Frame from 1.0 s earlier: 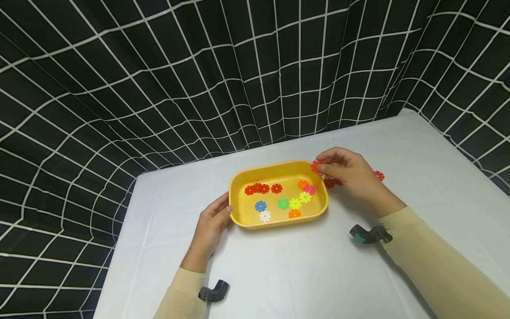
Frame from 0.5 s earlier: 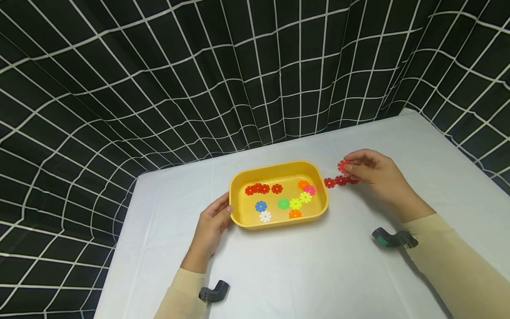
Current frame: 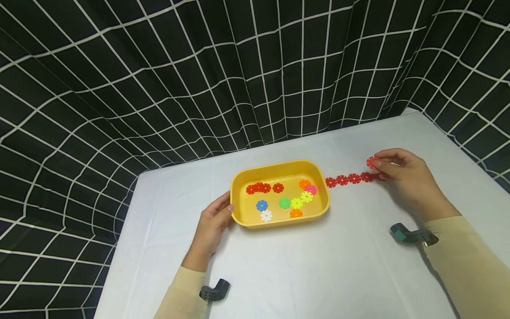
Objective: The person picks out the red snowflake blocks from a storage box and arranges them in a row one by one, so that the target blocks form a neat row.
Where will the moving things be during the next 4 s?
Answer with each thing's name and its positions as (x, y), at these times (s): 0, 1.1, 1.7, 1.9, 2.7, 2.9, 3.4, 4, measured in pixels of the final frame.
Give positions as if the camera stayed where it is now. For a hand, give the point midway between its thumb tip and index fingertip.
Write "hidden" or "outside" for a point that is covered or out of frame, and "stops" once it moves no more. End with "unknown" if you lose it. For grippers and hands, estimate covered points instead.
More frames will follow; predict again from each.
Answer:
red snowflake block: (373, 163) (394, 174) stops
right hand: (380, 159) (403, 168) (401, 169) (401, 169) (407, 164) (407, 163) (392, 155) (368, 153)

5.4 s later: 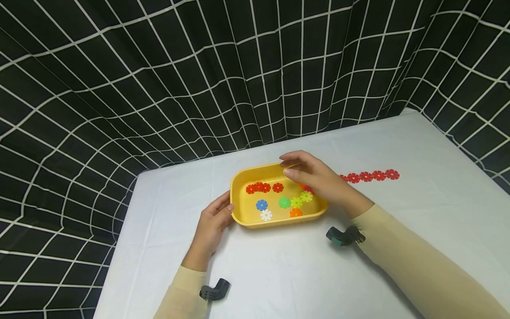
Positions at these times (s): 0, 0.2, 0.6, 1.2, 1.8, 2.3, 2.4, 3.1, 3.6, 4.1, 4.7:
red snowflake block: (278, 187) (278, 187) (278, 187) (278, 187) (279, 190) (278, 189) (278, 189) (274, 185) (275, 181) (277, 178) (294, 171)
right hand: (287, 165) (280, 163) (274, 163) (276, 181) (282, 188) (283, 191) (282, 191) (280, 185) (281, 180) (282, 176) (300, 169)

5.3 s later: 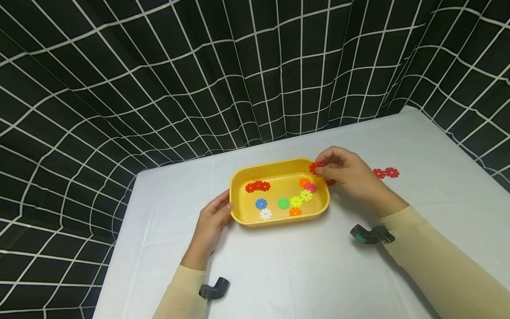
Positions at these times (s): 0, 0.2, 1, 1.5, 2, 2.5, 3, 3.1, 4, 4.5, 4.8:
red snowflake block: (316, 168) (325, 169) (367, 164) (388, 161) (404, 163) (406, 169) stops
right hand: (321, 167) (330, 166) (373, 162) (394, 157) (411, 158) (415, 163) (414, 164) (415, 164) (418, 162) (418, 158) (414, 153)

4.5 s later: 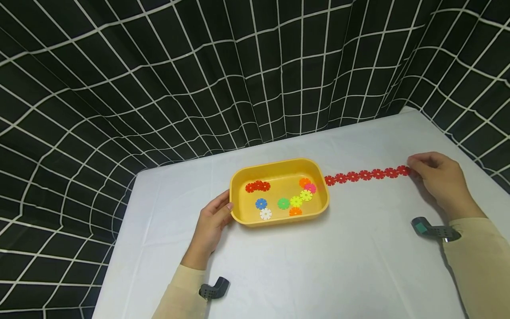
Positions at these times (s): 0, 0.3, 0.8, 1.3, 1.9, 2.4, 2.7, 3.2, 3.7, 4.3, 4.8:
right hand: (418, 159) (414, 153) (400, 148) (379, 149) (343, 159) (304, 161) (283, 162) (262, 163) (261, 181) (267, 190) (266, 188)

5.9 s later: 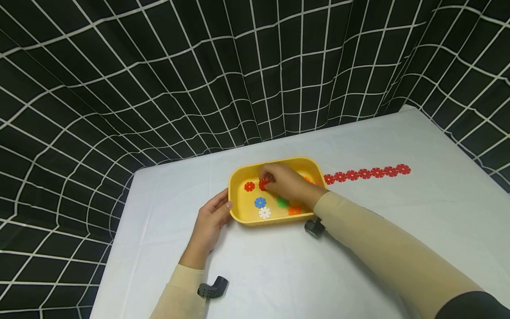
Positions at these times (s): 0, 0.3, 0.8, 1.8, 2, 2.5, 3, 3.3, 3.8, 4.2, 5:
red snowflake block: (265, 183) (264, 182) (262, 179) (274, 178) (278, 178) (296, 173) (323, 170) (341, 168) (367, 163) (382, 160) (411, 158)
right hand: (267, 185) (266, 182) (267, 176) (280, 175) (284, 176) (302, 170) (329, 167) (347, 165) (372, 161) (388, 157) (416, 152)

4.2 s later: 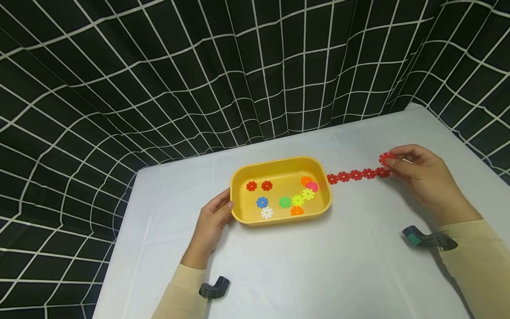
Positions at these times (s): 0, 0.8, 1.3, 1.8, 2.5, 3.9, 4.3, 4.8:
red snowflake block: (386, 159) (417, 157) (424, 164) stops
right hand: (393, 157) (422, 152) (435, 157) (434, 160) (437, 157) (419, 143) (397, 147) (367, 155)

